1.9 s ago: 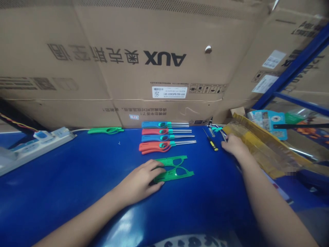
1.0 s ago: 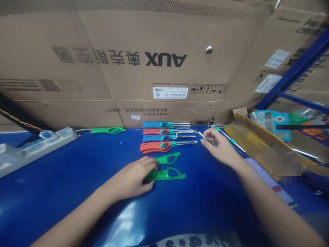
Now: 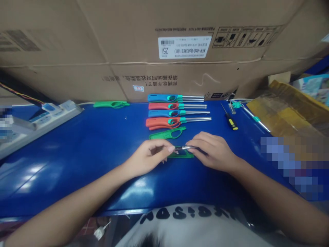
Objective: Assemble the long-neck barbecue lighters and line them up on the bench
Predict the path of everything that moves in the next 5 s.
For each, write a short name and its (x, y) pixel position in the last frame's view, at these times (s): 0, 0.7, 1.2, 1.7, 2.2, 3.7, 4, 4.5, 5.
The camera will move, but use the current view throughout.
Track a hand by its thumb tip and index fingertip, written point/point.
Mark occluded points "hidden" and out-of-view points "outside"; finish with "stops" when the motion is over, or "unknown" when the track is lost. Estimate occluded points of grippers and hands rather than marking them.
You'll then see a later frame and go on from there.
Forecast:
metal lighter nozzle with wires: (187, 148) (185, 152) (186, 153) (185, 154) (185, 151) (194, 155) (195, 155) (195, 155) (192, 154)
left hand: (176, 148)/(173, 155) (175, 158)/(177, 155) (178, 158)/(176, 156) (178, 160)/(176, 158) (175, 157)/(180, 154) (173, 155)/(177, 151) (171, 153)/(174, 150) (172, 157)/(173, 150) (170, 157)/(175, 149)
right hand: (189, 149)/(186, 146) (187, 154)/(185, 149) (188, 154)/(185, 150) (189, 153)/(185, 152) (187, 152)/(183, 148) (196, 157)/(189, 157) (196, 156)/(189, 157) (196, 155)/(188, 155) (195, 153)/(190, 154)

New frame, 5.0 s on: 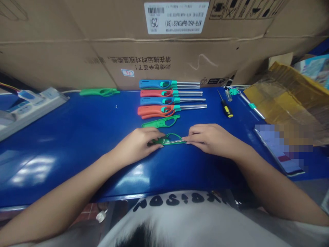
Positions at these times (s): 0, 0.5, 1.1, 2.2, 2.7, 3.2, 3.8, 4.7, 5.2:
left hand: (163, 145)/(168, 137) (163, 145)/(167, 137) (163, 145)/(167, 138) (164, 147)/(168, 138) (164, 147)/(168, 141) (165, 141)/(170, 137) (168, 138)/(169, 135) (163, 142)/(166, 142) (161, 145)/(166, 143)
right hand: (189, 141)/(183, 142) (190, 141)/(185, 141) (189, 142)/(185, 145) (185, 146)/(188, 146) (178, 149)/(176, 144) (176, 147)/(175, 144) (177, 144)/(176, 145) (178, 146)/(177, 146) (180, 148)/(178, 148)

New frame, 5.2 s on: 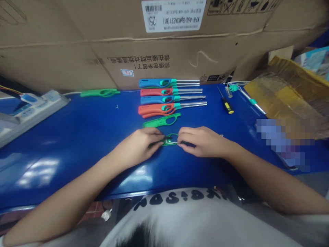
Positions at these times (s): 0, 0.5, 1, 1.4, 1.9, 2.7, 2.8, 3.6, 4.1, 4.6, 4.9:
metal lighter nozzle with wires: (187, 142) (188, 140) (188, 140) (191, 138) (193, 138) (194, 139) (194, 139) (191, 136) stops
left hand: (163, 143)/(167, 141) (162, 160)/(165, 137) (167, 160)/(165, 136) (163, 147)/(171, 134) (166, 148)/(175, 136) (167, 148)/(174, 139) (167, 148)/(174, 140) (161, 145)/(173, 138) (159, 146)/(171, 141) (160, 146)/(171, 140) (163, 146)/(172, 141)
right hand: (181, 145)/(180, 146) (180, 147)/(181, 147) (178, 150)/(178, 146) (178, 139)/(180, 140) (180, 137)/(179, 137) (178, 138)/(180, 139) (178, 139)/(179, 139) (183, 135)/(183, 137) (182, 139)/(180, 140) (181, 139)/(178, 140) (181, 139)/(177, 141)

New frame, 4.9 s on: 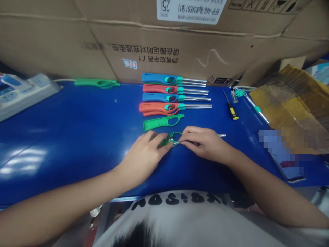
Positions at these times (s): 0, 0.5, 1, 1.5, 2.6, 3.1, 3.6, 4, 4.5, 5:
green lighter shell half: (167, 140) (167, 140) (167, 140) (167, 140) (167, 140) (172, 138) stops
metal lighter nozzle with wires: (193, 141) (193, 140) (193, 141) (193, 141) (193, 140) (197, 137) (199, 135) (198, 134) (198, 138) (198, 138)
left hand: (164, 149)/(173, 144) (163, 149)/(173, 143) (163, 148)/(173, 143) (164, 148)/(173, 143) (161, 148)/(172, 143) (159, 148)/(173, 141) (161, 148)/(174, 139) (161, 148)/(176, 140) (159, 147)/(174, 141) (159, 144)/(173, 143)
right hand: (183, 142)/(179, 144) (183, 142)/(178, 143) (183, 142)/(178, 143) (183, 142)/(178, 144) (186, 143)/(182, 144) (184, 140)/(178, 138) (182, 138)/(178, 140) (181, 139)/(177, 142) (204, 111)/(199, 110) (234, 101)/(234, 95)

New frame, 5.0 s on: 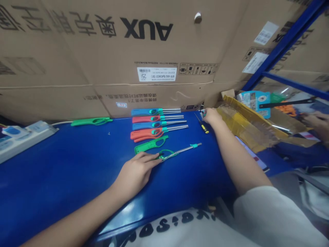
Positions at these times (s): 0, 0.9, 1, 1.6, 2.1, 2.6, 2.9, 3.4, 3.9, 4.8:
green lighter shell half: (161, 156) (160, 158) (159, 157) (160, 157) (160, 158) (157, 158) (157, 159) (156, 159) stops
small teal plastic trigger: (204, 112) (180, 136) (179, 136) (178, 140) (179, 139) (173, 142) (173, 143) (166, 152) (163, 156) (162, 157)
left hand: (151, 164)/(163, 161) (150, 166)/(161, 163) (151, 166)/(160, 164) (154, 165)/(158, 166) (154, 164)/(159, 160) (157, 163)/(159, 156) (157, 164)/(158, 157) (156, 164)/(158, 158) (157, 164)/(159, 159) (157, 163)/(160, 156)
right hand: (204, 120)/(203, 115) (179, 137)/(181, 135) (179, 136)/(179, 135) (180, 138)/(179, 137) (182, 140)/(178, 139) (179, 144)/(179, 144) (178, 146)/(177, 144) (173, 151)/(173, 154) (169, 156)/(169, 159) (169, 158)/(169, 160)

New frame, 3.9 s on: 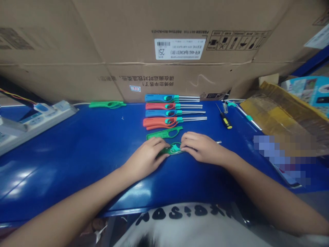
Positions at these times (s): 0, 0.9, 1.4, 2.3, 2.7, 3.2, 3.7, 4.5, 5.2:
metal lighter nozzle with wires: (192, 148) (192, 148) (191, 148) (191, 148) (192, 148) (195, 146) (195, 147) (199, 145) (199, 145)
small clear gas tank: (225, 108) (225, 108) (225, 108) (225, 108) (225, 108) (225, 108) (225, 108) (225, 108) (218, 98)
left hand: (168, 155)/(171, 150) (168, 154)/(172, 148) (174, 153)/(176, 149) (170, 151)/(173, 143) (167, 151)/(172, 146) (164, 171)/(166, 151) (157, 160)/(168, 148) (162, 154)/(172, 147) (166, 155)/(175, 144)
right hand: (183, 149)/(182, 151) (182, 151)/(181, 153) (180, 155)/(180, 156) (182, 156)/(181, 156) (184, 155)/(183, 155) (182, 158)/(175, 150) (179, 161)/(173, 149) (236, 109)/(235, 100) (216, 104)/(217, 106)

